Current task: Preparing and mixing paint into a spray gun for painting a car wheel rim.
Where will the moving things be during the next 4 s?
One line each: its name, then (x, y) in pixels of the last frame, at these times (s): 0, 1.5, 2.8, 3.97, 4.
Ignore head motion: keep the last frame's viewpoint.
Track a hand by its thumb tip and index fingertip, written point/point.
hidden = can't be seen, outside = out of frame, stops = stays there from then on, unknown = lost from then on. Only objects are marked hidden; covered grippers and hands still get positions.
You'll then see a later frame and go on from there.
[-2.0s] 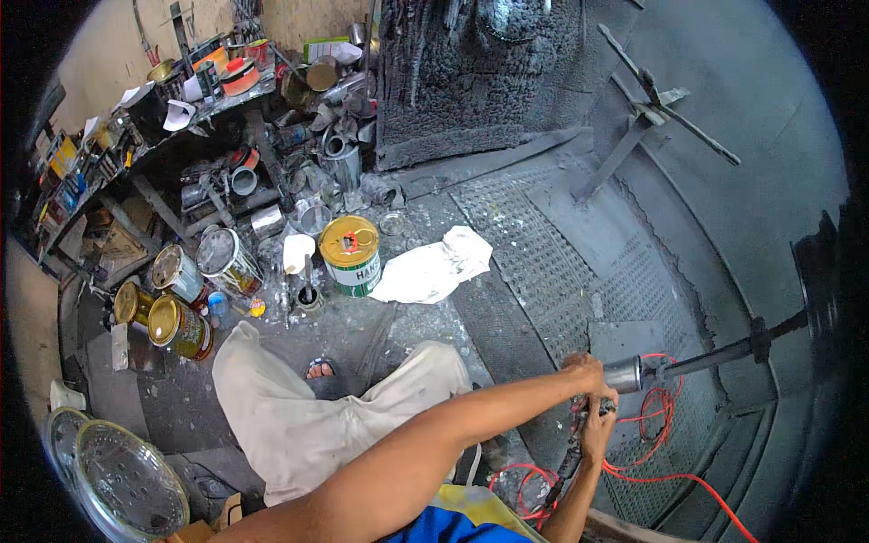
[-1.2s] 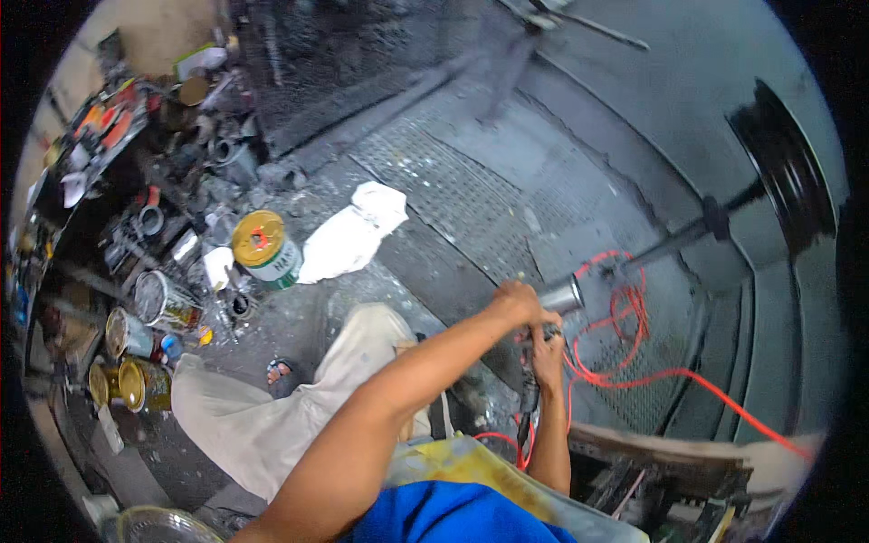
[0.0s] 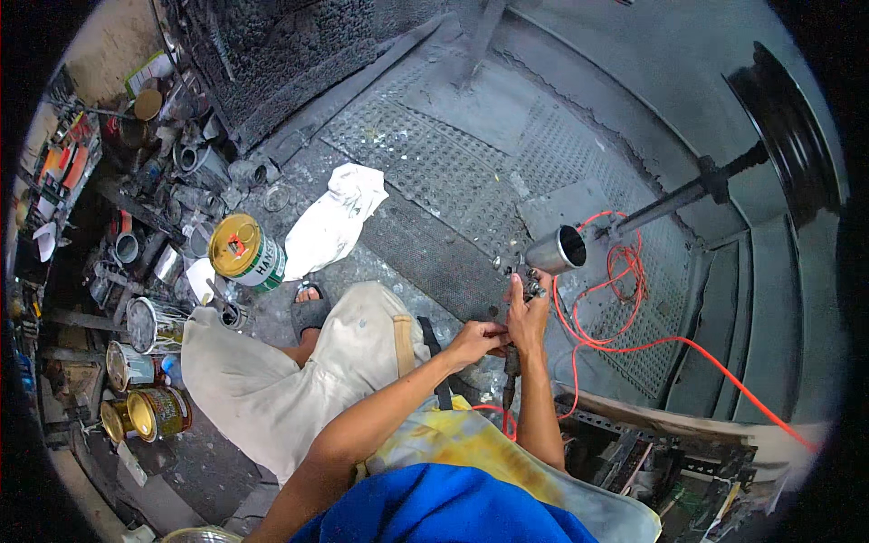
spray gun with metal cup: (540, 266) (501, 249) (422, 223) (313, 206) (314, 207)
white cloth rag: (334, 220) (334, 220) (334, 220) (369, 217) (369, 209)
left hand: (508, 338)/(512, 335) (475, 278)/(469, 282) (425, 233)/(409, 228) (293, 213)/(322, 213) (294, 215)/(323, 213)
right hand: (516, 277)/(527, 273) (473, 265)/(492, 263) (434, 260)/(439, 248) (391, 209)/(389, 211) (380, 212)/(382, 209)

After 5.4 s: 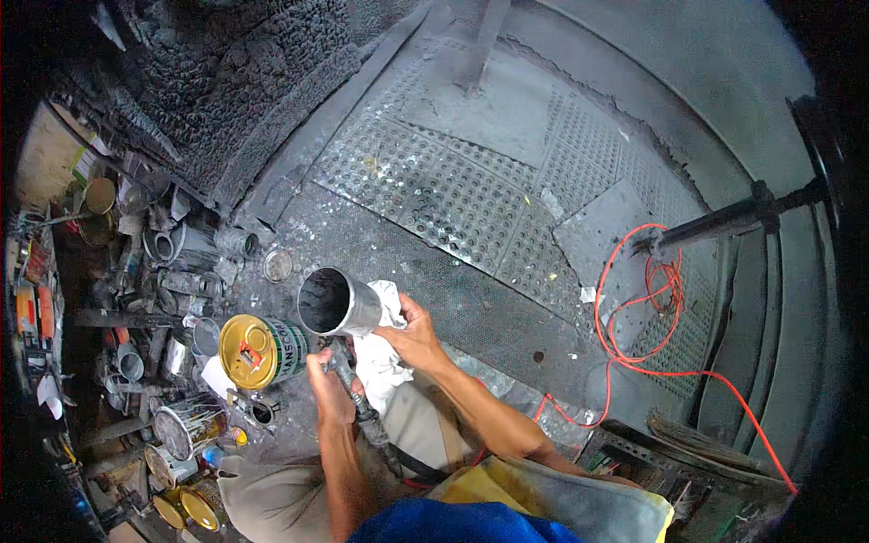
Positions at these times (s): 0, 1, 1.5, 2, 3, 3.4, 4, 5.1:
spray gun with metal cup: (339, 330) (340, 321) (408, 285) (417, 264) (404, 272) (404, 274) (411, 275) (417, 283)
white cloth rag: (382, 350) (378, 315) (350, 324) stops
left hand: (321, 348)/(347, 344) (329, 346)/(344, 334) (424, 318)/(402, 305) (414, 335)/(418, 322) (422, 355)/(427, 345) (424, 358)/(430, 350) (426, 360)/(433, 350) (315, 416)/(309, 402)
right hand: (370, 328)/(372, 304) (365, 293)/(364, 278) (405, 341)/(407, 301) (404, 295)/(408, 276) (384, 294)/(391, 281) (384, 297)/(391, 284) (392, 297)/(400, 281) (421, 312)/(416, 290)

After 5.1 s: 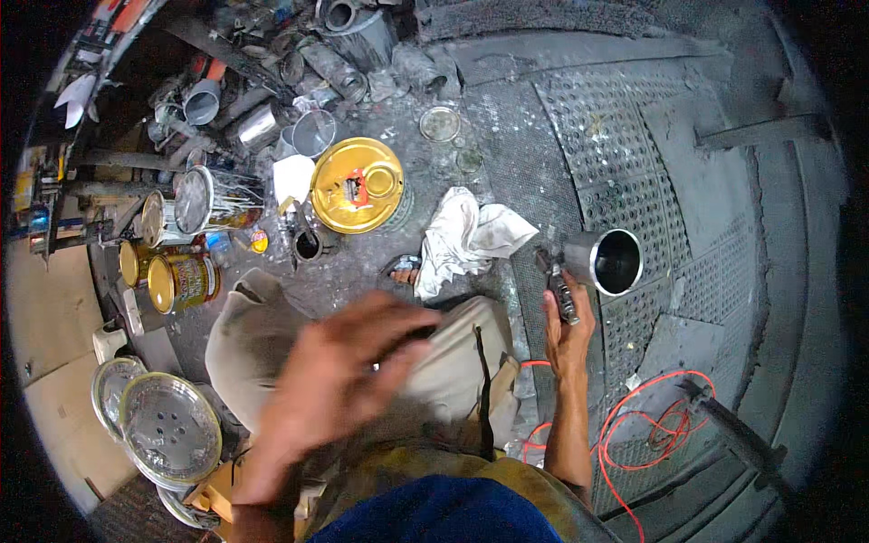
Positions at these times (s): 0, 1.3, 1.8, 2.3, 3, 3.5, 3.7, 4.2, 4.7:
spray gun with metal cup: (573, 269) (398, 281) (392, 286) (390, 288) (375, 289) stops
paint stirring stick: (301, 223) (290, 245) (292, 240) (293, 239) (266, 255) (264, 257) (262, 258) stops
left hand: (418, 347)/(419, 322) (284, 243)/(285, 240) (284, 240)/(286, 238) (285, 238)/(287, 235) (222, 269)/(236, 263) (219, 279)/(232, 270) (217, 282)/(230, 271) stops
right hand: (553, 295)/(566, 274) (406, 315)/(397, 294) (402, 318)/(393, 300) (402, 321)/(391, 302) (394, 319)/(382, 300) stops

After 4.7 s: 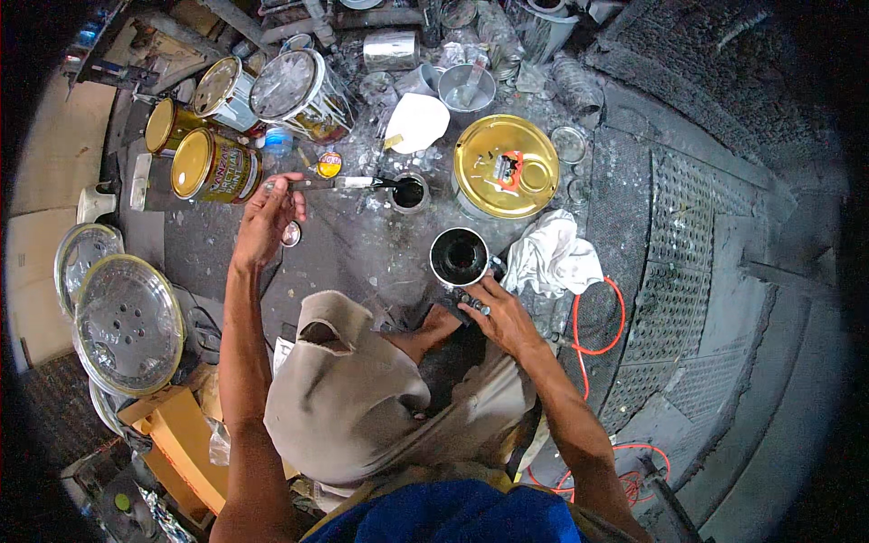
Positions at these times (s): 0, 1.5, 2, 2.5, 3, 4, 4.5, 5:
spray gun with metal cup: (463, 273) (464, 276) (462, 275) (467, 277) (467, 276) (470, 278) (484, 280) (502, 292)
paint stirring stick: (348, 183) (362, 187) (347, 187) (345, 184) (357, 186) (368, 193) (371, 194) (381, 197)
left hand: (281, 180)/(300, 176) (331, 180)/(344, 181) (283, 189)/(302, 185) (282, 184)/(301, 180) (319, 187)/(334, 185) (355, 195)/(354, 195) (357, 200)/(361, 194) (365, 198)/(368, 193)
right hand: (466, 308)/(464, 285) (468, 311)/(468, 290) (466, 311)/(464, 287) (470, 311)/(469, 290) (470, 311)/(471, 292) (476, 313)/(477, 293) (488, 316)/(489, 296) (502, 325)/(504, 304)

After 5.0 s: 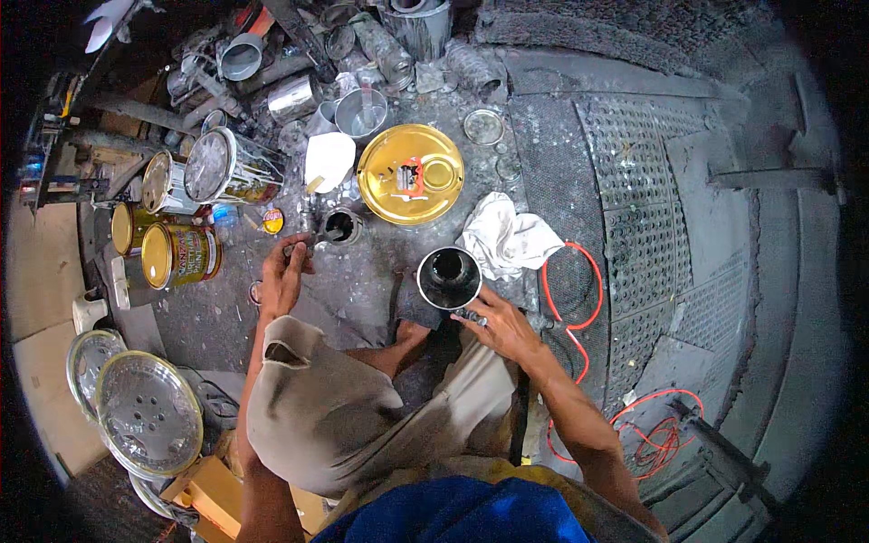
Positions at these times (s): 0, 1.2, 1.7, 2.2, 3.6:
left hand: (303, 244)/(306, 238) (792, 351)/(795, 317) unknown

